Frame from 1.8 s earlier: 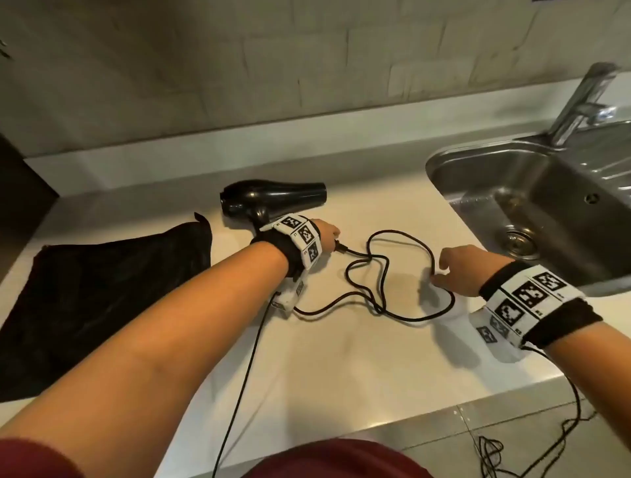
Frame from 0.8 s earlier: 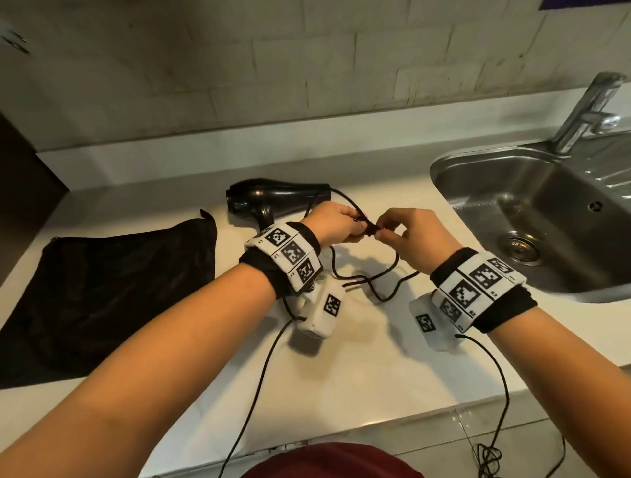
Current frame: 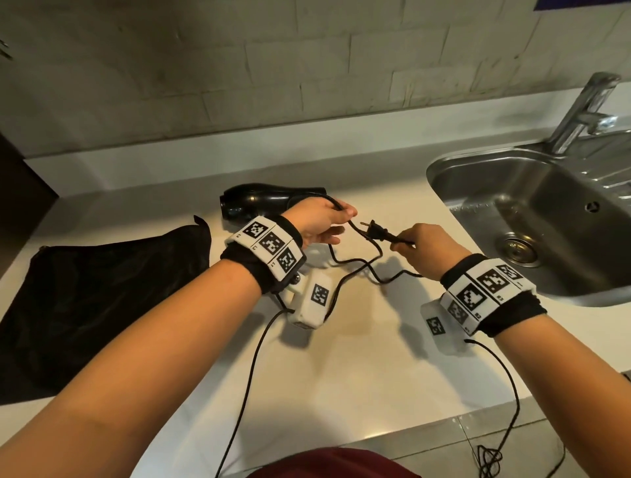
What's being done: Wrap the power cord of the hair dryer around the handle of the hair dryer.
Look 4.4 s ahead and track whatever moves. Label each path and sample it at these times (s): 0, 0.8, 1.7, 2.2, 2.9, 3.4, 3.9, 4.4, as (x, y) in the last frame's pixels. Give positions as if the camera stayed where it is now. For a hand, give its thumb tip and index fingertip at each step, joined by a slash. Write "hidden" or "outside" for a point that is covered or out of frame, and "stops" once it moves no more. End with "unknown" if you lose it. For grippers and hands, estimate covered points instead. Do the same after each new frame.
black hair dryer: (266, 200) (266, 200) (266, 200) (266, 200) (266, 200) (266, 200) (279, 238) (288, 242)
black power cord with plug: (363, 251) (358, 214) (355, 236) (343, 250) (335, 236) (325, 189) (330, 155) (317, 130)
left hand: (353, 213)/(356, 213) (386, 250)/(393, 258) (329, 214)/(336, 229) (303, 251)/(296, 254) (312, 288)/(316, 288) (283, 178)/(295, 196) (269, 102)/(288, 111) (264, 96)/(286, 95)
right hand: (394, 241)/(393, 244) (385, 215)/(381, 221) (395, 231)/(388, 216) (372, 260)/(363, 251) (329, 243)/(326, 242) (286, 242)/(281, 203) (265, 209)/(261, 183) (315, 149)/(314, 109)

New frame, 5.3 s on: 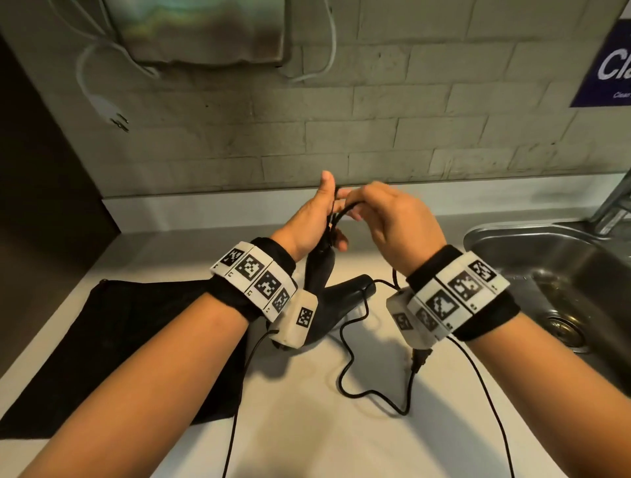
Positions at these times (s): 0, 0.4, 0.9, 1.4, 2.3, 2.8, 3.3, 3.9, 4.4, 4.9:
black hair dryer: (327, 301) (332, 311) (328, 312) (331, 306) (314, 304) (319, 304) (334, 307) (328, 307) (330, 311) (321, 304)
black power cord with plug: (350, 209) (360, 214) (358, 219) (350, 213) (335, 229) (336, 208) (353, 222) (352, 219) (346, 214) (331, 214)
left hand: (324, 172)/(368, 200) (349, 189)/(359, 231) (344, 200)/(362, 219) (336, 187)/(354, 209) (321, 177)/(339, 179) (328, 180)/(359, 204) (344, 179)/(351, 227) (360, 200)/(356, 220) (341, 178)/(355, 222) (317, 187)/(346, 191)
right hand: (353, 204)/(340, 205) (365, 203)/(353, 211) (371, 209)/(352, 203) (370, 242)/(357, 235) (356, 241)/(340, 241) (346, 207)/(334, 208) (363, 197)/(350, 208) (357, 202)/(349, 205) (369, 231)/(354, 232) (361, 275)/(354, 267)

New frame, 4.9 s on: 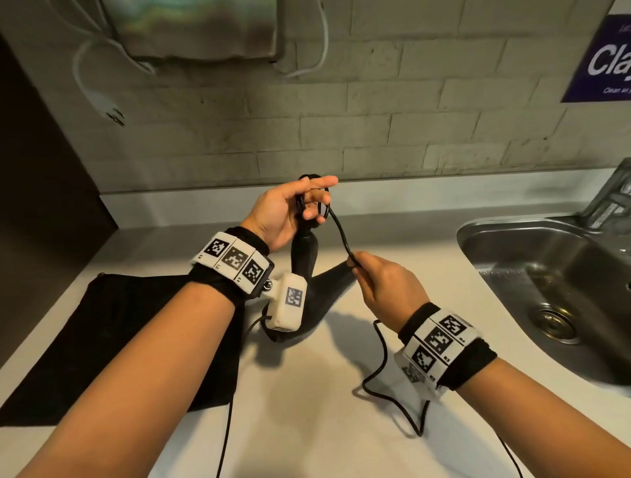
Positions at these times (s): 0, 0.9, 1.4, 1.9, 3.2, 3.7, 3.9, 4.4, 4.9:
black hair dryer: (314, 295) (327, 300) (327, 299) (316, 296) (327, 300) (331, 300) (328, 299) (327, 293) (326, 288)
black power cord with plug: (322, 205) (351, 228) (344, 226) (346, 214) (358, 220) (361, 220) (356, 214) (363, 212) (357, 209)
left hand: (308, 179)/(337, 183) (352, 177)/(360, 244) (344, 177)/(326, 221) (345, 190)/(348, 206) (341, 179)/(344, 209) (346, 181)/(350, 212) (341, 179)/(353, 208) (335, 177)/(350, 204) (340, 178)/(350, 202)
right hand: (352, 264)/(346, 257) (346, 196)/(347, 206) (355, 208)/(343, 219) (354, 188)/(350, 204) (394, 305)/(393, 301) (417, 341)/(416, 340) (415, 305)/(412, 305) (389, 222)/(403, 216) (364, 218)/(365, 212)

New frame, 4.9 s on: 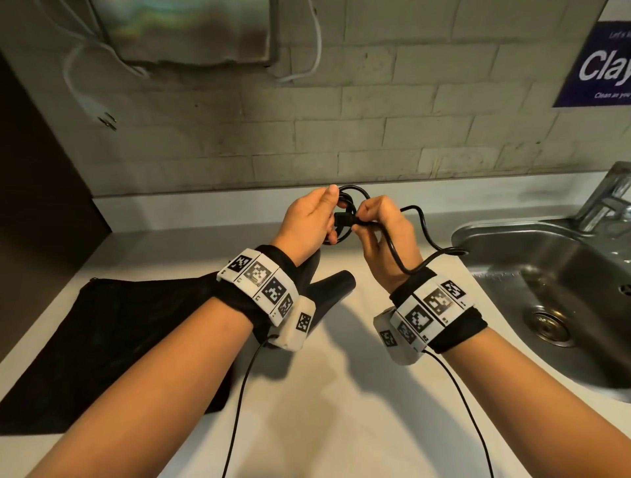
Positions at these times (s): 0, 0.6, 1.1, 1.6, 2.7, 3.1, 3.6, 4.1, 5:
black hair dryer: (318, 294) (313, 289) (314, 291) (314, 291) (307, 289) (304, 284) (308, 284) (312, 286) (319, 299)
black power cord with plug: (350, 215) (348, 215) (348, 216) (348, 216) (339, 212) (332, 212) (338, 214) (337, 217) (334, 226)
left hand: (333, 183)/(342, 208) (338, 185)/(345, 201) (334, 185)/(341, 208) (330, 185)/(339, 203) (326, 183)/(335, 195) (316, 180)/(334, 186) (327, 186)/(345, 180) (327, 185)/(342, 194) (348, 210)/(355, 205)
right hand: (357, 224)/(358, 217) (353, 222)/(351, 221) (338, 217)/(358, 232) (335, 215)/(330, 198) (328, 245)/(318, 245) (363, 269)/(358, 273) (366, 198)/(350, 207) (328, 225)/(331, 207) (347, 244)/(340, 241)

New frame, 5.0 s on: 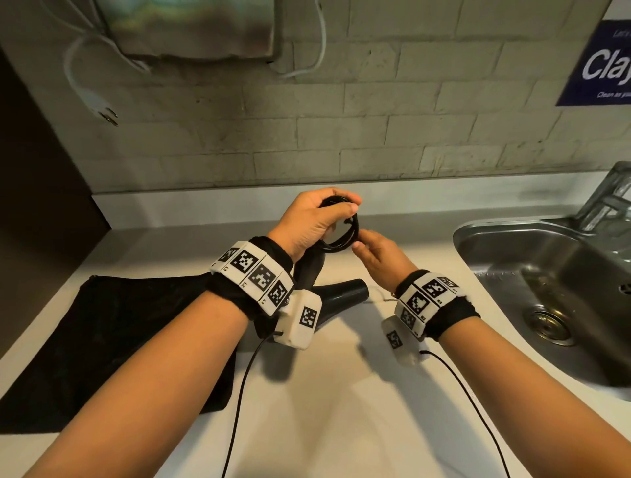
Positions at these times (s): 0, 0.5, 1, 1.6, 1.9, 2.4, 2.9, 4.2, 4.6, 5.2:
black power cord with plug: (338, 224) (341, 228) (344, 231) (335, 219) (339, 213) (334, 213) (335, 213) (337, 212) (338, 212) (345, 207)
left hand: (354, 207)/(361, 202) (347, 224)/(360, 206) (346, 190)/(362, 202) (324, 171)/(338, 209) (332, 183)/(349, 201) (322, 181)/(335, 201) (321, 173)/(336, 202) (329, 180)/(331, 200) (327, 177)/(327, 201) (325, 175)/(333, 194)
right hand: (350, 242)/(344, 239) (347, 215)/(335, 219) (361, 169)/(360, 178) (343, 215)/(332, 205) (350, 207)/(340, 204) (340, 203)/(339, 207) (340, 226)/(339, 232) (398, 333)/(403, 327) (411, 290)/(404, 290) (360, 216)/(367, 210)

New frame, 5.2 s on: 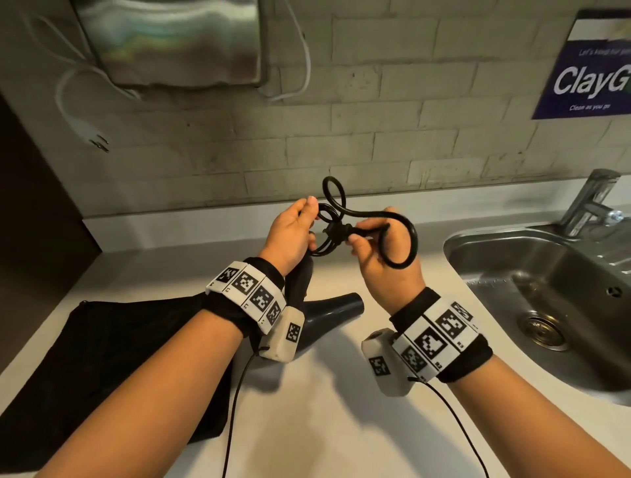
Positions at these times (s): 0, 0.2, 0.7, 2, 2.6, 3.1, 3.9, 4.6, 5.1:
black power cord with plug: (335, 225) (334, 229) (333, 233) (327, 233) (328, 236) (328, 240) stops
left hand: (314, 195)/(323, 212) (314, 196)/(326, 214) (321, 200)/(329, 218) (316, 196)/(322, 224) (329, 209)/(322, 228) (330, 219)/(334, 220) (329, 210)/(331, 227) (320, 203)/(330, 226) (325, 206)/(324, 231)
right hand: (350, 234)/(356, 228) (340, 237)/(342, 235) (332, 239)/(338, 233) (408, 300)/(407, 303) (321, 265)/(317, 261) (351, 272)/(344, 258) (349, 232)/(344, 243) (336, 217)/(334, 228) (334, 247)/(322, 233)

